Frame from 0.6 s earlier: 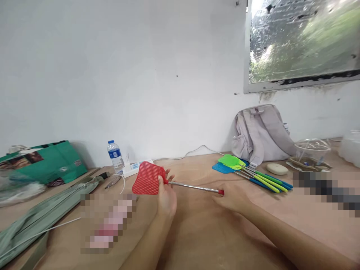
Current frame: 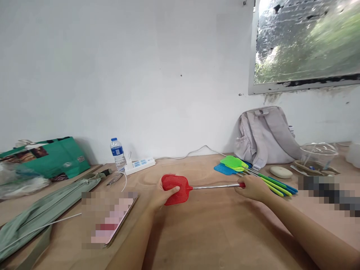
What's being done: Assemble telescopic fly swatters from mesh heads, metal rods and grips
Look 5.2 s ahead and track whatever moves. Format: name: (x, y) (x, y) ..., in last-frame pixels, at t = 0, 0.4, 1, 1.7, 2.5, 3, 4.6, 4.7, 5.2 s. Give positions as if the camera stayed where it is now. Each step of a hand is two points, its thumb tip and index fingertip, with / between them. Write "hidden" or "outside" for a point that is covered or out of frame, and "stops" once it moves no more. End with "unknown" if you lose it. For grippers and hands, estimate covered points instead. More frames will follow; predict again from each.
red telescopic fly swatter: (210, 187) (210, 184) (211, 183) (211, 185) (207, 186) (208, 189) hidden (254, 170) (254, 170)
left hand: (179, 187)/(175, 177) (180, 185)/(175, 180) (179, 184)/(175, 180) (186, 191)/(185, 188) (183, 192)/(182, 189) (187, 195)/(188, 191) (168, 184)/(166, 184) (167, 184)/(166, 184) (193, 200)/(192, 204)
right hand: (239, 188)/(245, 192) (239, 185)/(246, 189) (238, 179)/(243, 184) (239, 181)/(246, 186) (237, 182)/(238, 186) (235, 190)/(236, 194) unknown

